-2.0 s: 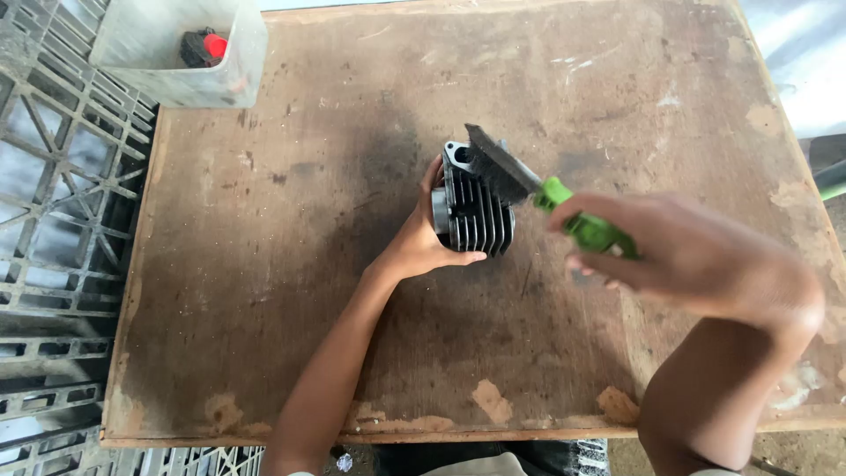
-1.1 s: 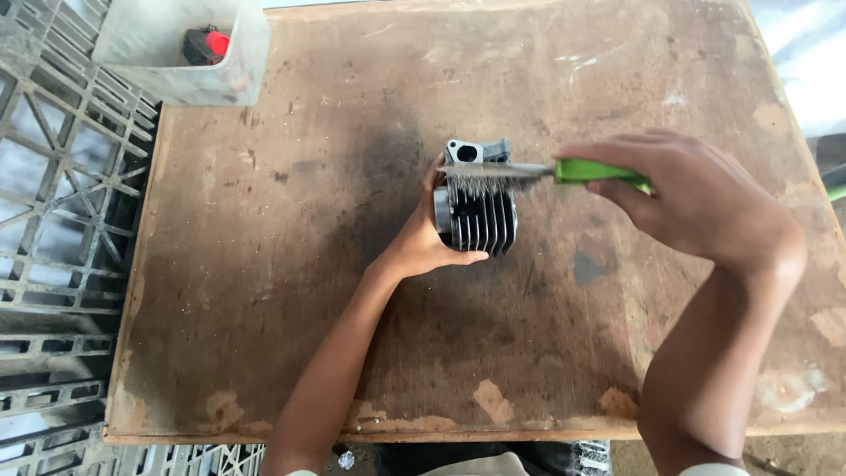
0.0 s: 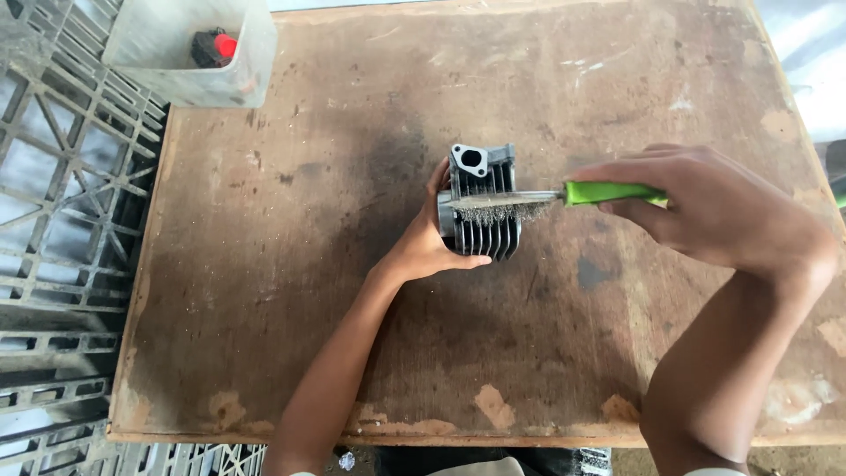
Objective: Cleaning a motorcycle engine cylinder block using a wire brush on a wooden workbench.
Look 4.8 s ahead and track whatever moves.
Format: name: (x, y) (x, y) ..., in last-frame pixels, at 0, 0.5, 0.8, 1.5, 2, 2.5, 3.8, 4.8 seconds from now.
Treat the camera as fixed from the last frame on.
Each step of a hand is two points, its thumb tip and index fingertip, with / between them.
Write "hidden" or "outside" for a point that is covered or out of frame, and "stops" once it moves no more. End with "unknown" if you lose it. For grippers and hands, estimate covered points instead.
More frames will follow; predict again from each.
wire brush with green handle: (555, 196) (548, 171) (548, 170) (541, 177) (537, 185) (542, 185) (540, 201) (539, 192)
right hand: (614, 214)/(566, 177) (598, 186)/(564, 156) (594, 183)/(563, 158) (588, 193)/(555, 166) (585, 203)/(544, 174) (595, 199)/(554, 171) (595, 215)/(556, 188) (592, 204)/(550, 181)

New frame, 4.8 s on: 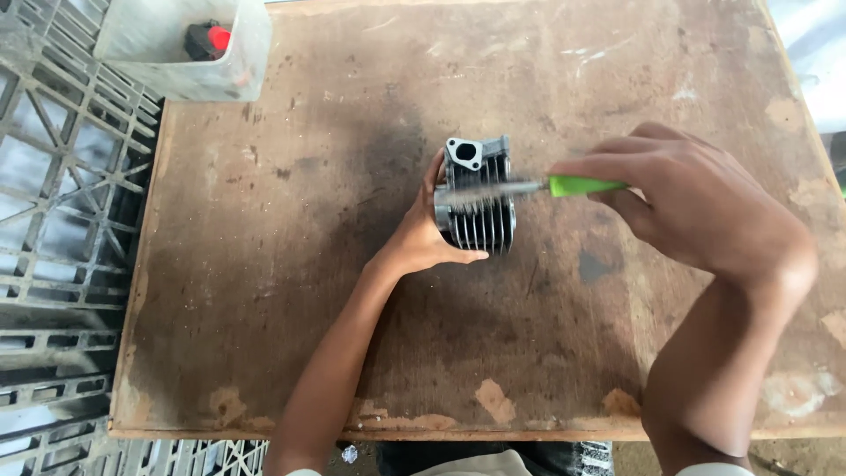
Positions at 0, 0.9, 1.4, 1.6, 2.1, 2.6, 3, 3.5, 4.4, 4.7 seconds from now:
wire brush with green handle: (539, 186) (538, 175) (538, 186) (536, 178) (539, 187) (537, 176) (540, 201) (532, 169) (544, 207) (543, 203)
right hand: (594, 199)/(551, 175) (594, 185)/(548, 161) (596, 197)/(548, 174) (592, 192)/(545, 170) (596, 199)/(554, 178) (597, 185)/(541, 165) (601, 213)/(552, 192) (592, 179)/(550, 153) (610, 212)/(552, 189) (609, 221)/(546, 194)

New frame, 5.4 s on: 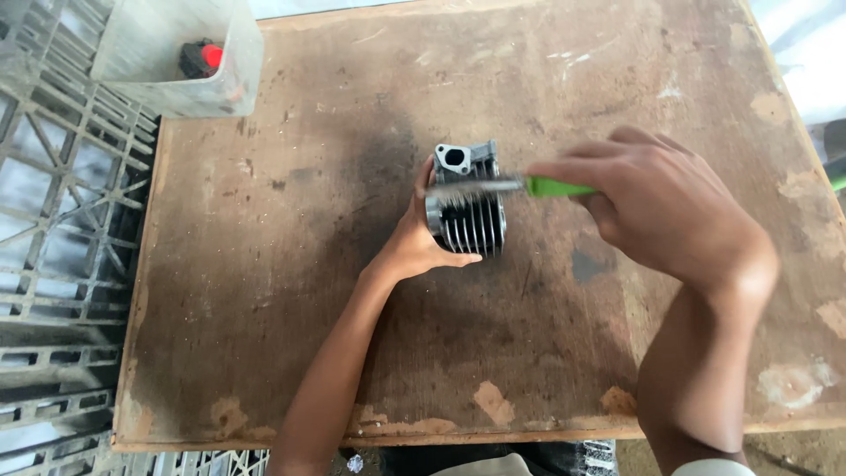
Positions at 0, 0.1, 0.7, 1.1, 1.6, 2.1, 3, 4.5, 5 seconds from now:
wire brush with green handle: (518, 185) (522, 193) (516, 194) (518, 202) (519, 189) (510, 173) (524, 204) (517, 183) (512, 170)
right hand: (584, 187)/(526, 170) (589, 197)/(530, 181) (577, 190)/(518, 181) (571, 199)/(522, 189) (577, 187)/(524, 175) (561, 173)/(518, 157) (579, 212)/(530, 191) (578, 183)/(529, 165) (570, 168)/(526, 156)

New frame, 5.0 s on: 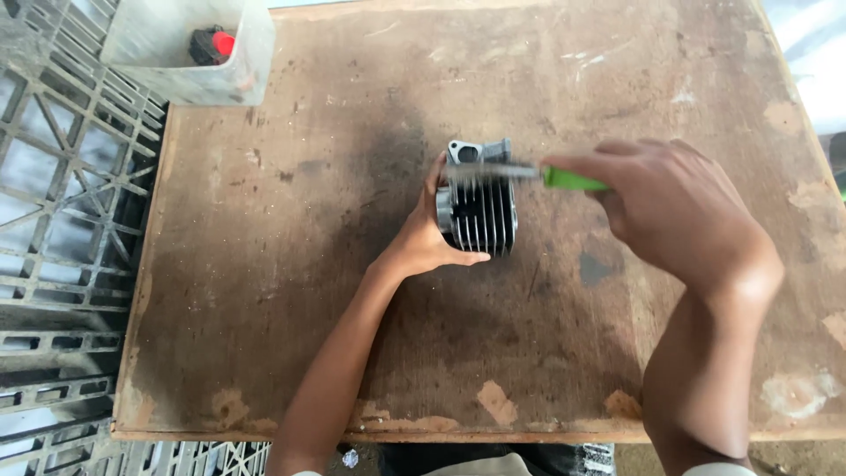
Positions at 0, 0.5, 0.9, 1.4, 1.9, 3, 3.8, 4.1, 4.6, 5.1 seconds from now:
wire brush with green handle: (533, 173) (536, 200) (535, 197) (531, 171) (531, 202) (535, 203) (535, 190) (533, 199) (531, 177) (538, 206)
left hand: (482, 259)/(443, 153) (483, 260)/(447, 156) (482, 262)/(458, 162) (481, 259)/(444, 156) (480, 263)/(446, 159) (480, 263)/(451, 161) (479, 261)/(446, 157) (479, 260)/(460, 162) (482, 258)/(449, 160) (481, 264)/(446, 157)
right hand: (593, 174)/(548, 159) (599, 212)/(547, 181) (595, 210)/(548, 176) (593, 181)/(547, 156) (591, 215)/(542, 184) (593, 210)/(540, 182) (589, 193)/(545, 173) (593, 207)/(541, 182) (613, 190)/(550, 159) (591, 214)/(542, 188)

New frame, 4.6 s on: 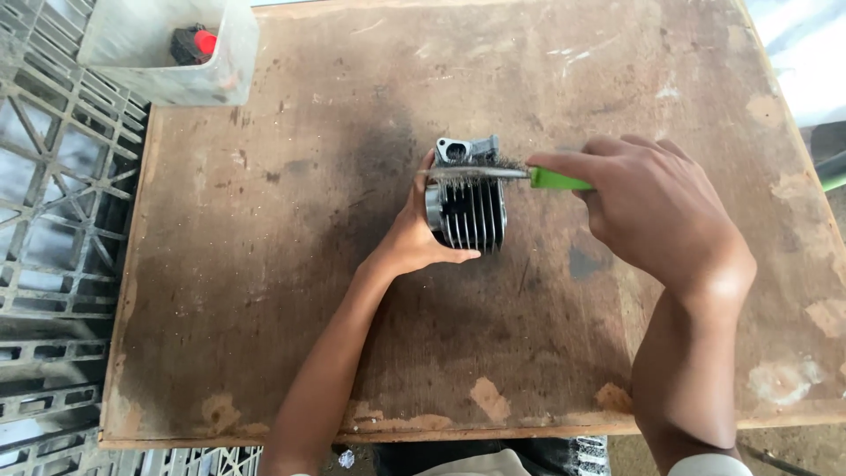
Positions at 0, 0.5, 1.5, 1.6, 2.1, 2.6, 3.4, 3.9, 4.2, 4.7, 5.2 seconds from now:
wire brush with green handle: (521, 175) (529, 203) (523, 188) (523, 195) (523, 179) (522, 199) (529, 206) (525, 184) (529, 196) (523, 195) (529, 207)
right hand: (601, 186)/(539, 156) (581, 210)/(532, 185) (608, 196)/(532, 178) (604, 205)/(534, 178) (604, 196)/(539, 162) (591, 204)/(527, 186) (591, 210)/(534, 188) (598, 193)/(538, 170) (589, 204)/(538, 184) (585, 197)/(531, 182) (583, 213)/(532, 189)

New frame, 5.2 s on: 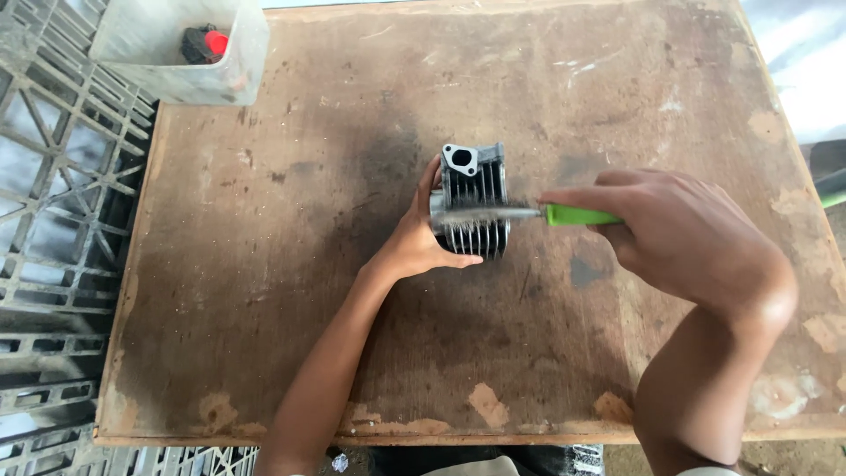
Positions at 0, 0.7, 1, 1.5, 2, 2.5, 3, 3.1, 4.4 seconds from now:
wire brush with green handle: (535, 213) (535, 213) (536, 218) (533, 196) (529, 184) (535, 212) (536, 192) (531, 182) (534, 201)
right hand: (590, 220)/(539, 195) (588, 220)/(536, 198) (585, 227)/(540, 204) (594, 207)/(539, 184) (610, 191)/(545, 169) (598, 227)/(545, 194) (605, 198)/(548, 178) (605, 198)/(547, 171) (592, 207)/(545, 184)

